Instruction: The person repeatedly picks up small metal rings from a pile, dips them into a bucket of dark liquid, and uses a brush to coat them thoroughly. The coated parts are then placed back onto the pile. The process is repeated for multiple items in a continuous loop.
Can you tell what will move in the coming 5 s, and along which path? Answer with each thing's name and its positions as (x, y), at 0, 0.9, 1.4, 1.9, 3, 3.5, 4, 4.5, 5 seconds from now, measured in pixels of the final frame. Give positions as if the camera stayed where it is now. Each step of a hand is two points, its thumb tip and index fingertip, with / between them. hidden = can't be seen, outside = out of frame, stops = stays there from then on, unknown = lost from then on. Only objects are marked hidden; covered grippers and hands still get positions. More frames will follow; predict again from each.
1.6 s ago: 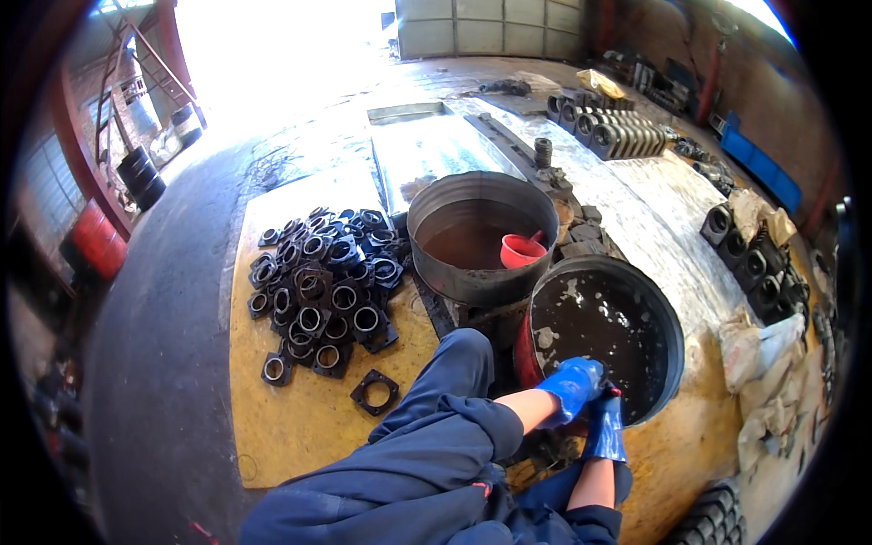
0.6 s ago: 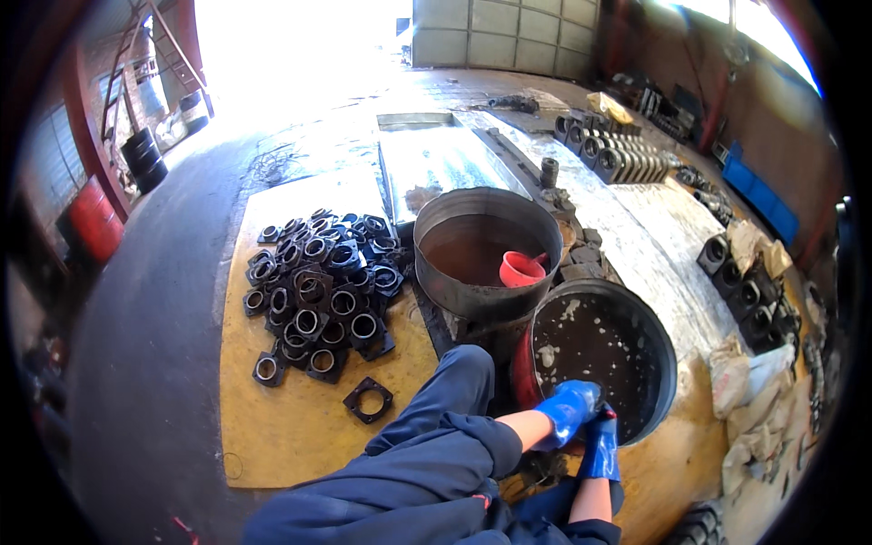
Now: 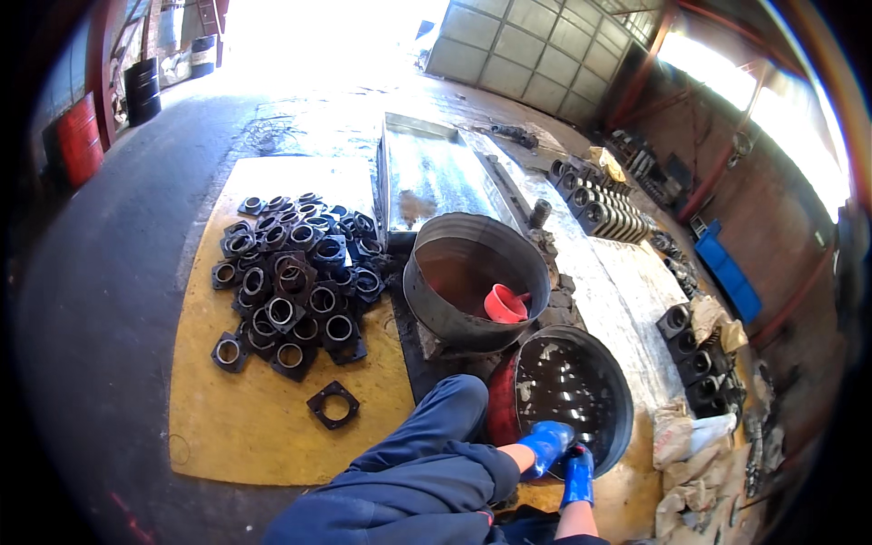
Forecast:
paintbrush with red-tipped black handle: (578, 448) (586, 444) (587, 444) (584, 442) (566, 449) (560, 438) (562, 445) stops
left hand: (567, 453)/(571, 443) (575, 437)/(574, 438) (575, 438)/(574, 436) (572, 452)/(571, 438) (567, 452)/(566, 440) (561, 443)/(556, 434) stops

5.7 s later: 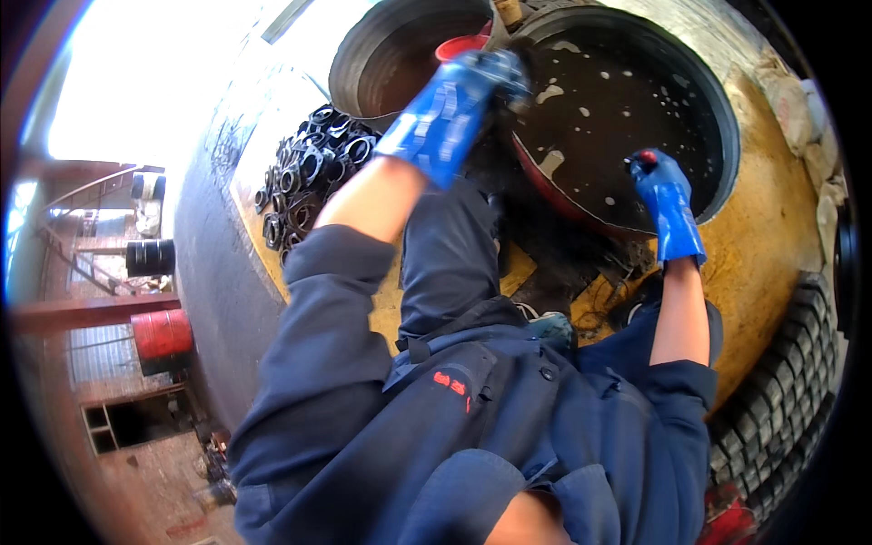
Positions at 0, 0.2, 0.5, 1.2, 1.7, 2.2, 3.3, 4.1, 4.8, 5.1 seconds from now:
paintbrush with red-tipped black handle: (643, 161) (634, 155) (641, 166) (719, 165) (736, 183) (742, 188) (740, 182) (688, 161) (622, 156) (605, 160)
black square-flanged metal ring: (512, 74) (310, 89) (222, 159) hidden hidden hidden hidden hidden hidden hidden
black square-flanged metal ring: hidden hidden hidden hidden hidden hidden (684, 150) (639, 126) (565, 140) (575, 135)
left hand: (506, 87)/(499, 87) (322, 112)/(317, 107) (224, 170)/(226, 168) (576, 119)/(562, 99) (647, 122)/(635, 101) (661, 141)/(661, 145) (690, 148)/(686, 135) (647, 101)/(643, 111) (558, 97)/(553, 110) (576, 103)/(560, 110)
right hand: (634, 163)/(638, 158) (626, 158)/(630, 154) (633, 168)/(634, 165) (723, 160)/(715, 162) (745, 170)/(733, 170) (749, 173)/(737, 170) (748, 178)/(737, 170) (681, 147)/(676, 149) (612, 154)/(607, 159) (593, 163)/(596, 168)

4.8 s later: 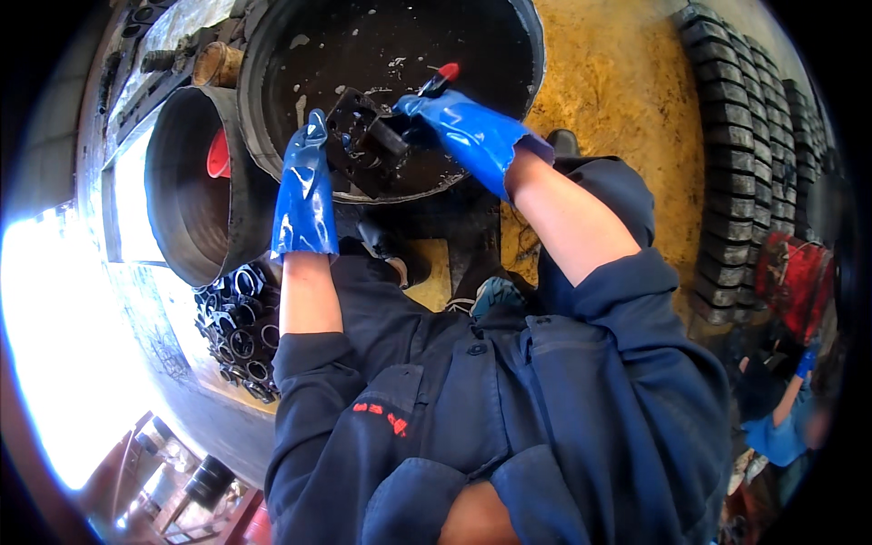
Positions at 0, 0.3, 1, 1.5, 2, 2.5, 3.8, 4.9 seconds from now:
paintbrush with red-tipped black handle: (413, 109) (406, 123) (388, 131) (398, 128) (385, 132) (400, 110) (430, 93) (394, 106)
left hand: (316, 115)/(328, 124) (330, 108)/(330, 121) (343, 103)/(340, 113) (344, 100)/(345, 111) (336, 102)/(342, 112) (336, 102)/(338, 115) (316, 126)/(327, 139) (307, 132)/(306, 121)
right hand: (400, 120)/(404, 123) (396, 139)/(406, 136) (389, 131)/(364, 120) (387, 127)/(395, 139) (404, 138)/(394, 119) (386, 116)/(400, 105) (428, 88)/(435, 95) (396, 106)/(389, 117)

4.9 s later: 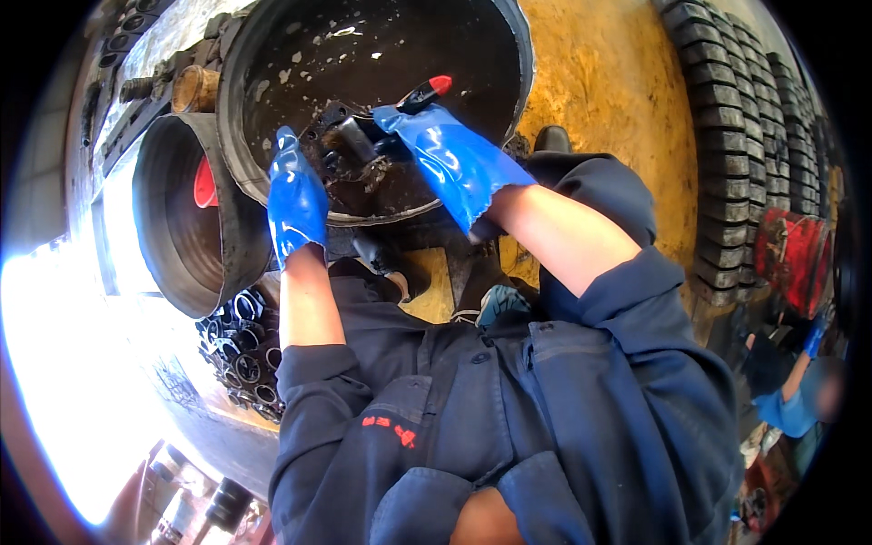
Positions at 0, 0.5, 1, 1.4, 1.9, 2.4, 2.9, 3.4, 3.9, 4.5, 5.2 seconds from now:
paintbrush with red-tipped black handle: (381, 120) (401, 140) (377, 136) (383, 131) (377, 75) (404, 94) (372, 126) (362, 139) (390, 139) (374, 143) (377, 151)
black square-flanged metal ring: (341, 147) (341, 146) (339, 149) (345, 150) (342, 145) (326, 143) (336, 153) (343, 178) (337, 169) (355, 147) (359, 150)
left hand: (292, 154)/(290, 142) (293, 139)/(301, 153) (292, 135)/(305, 149) (300, 150)/(302, 134) (291, 150)/(293, 140) (290, 145)/(292, 139) (301, 133)/(303, 128) (320, 116)/(323, 116) (321, 115)/(326, 118) (318, 117)/(333, 133) (325, 116)/(333, 130)
right hand: (383, 121)/(377, 132) (387, 143)/(398, 147) (376, 134)/(380, 147) (377, 134)/(394, 120) (398, 112)/(402, 120) (396, 88)/(403, 101) (359, 150)/(368, 157) (366, 151)/(375, 147) (378, 119)/(362, 137) (381, 147)/(374, 135) (390, 147)/(379, 136)

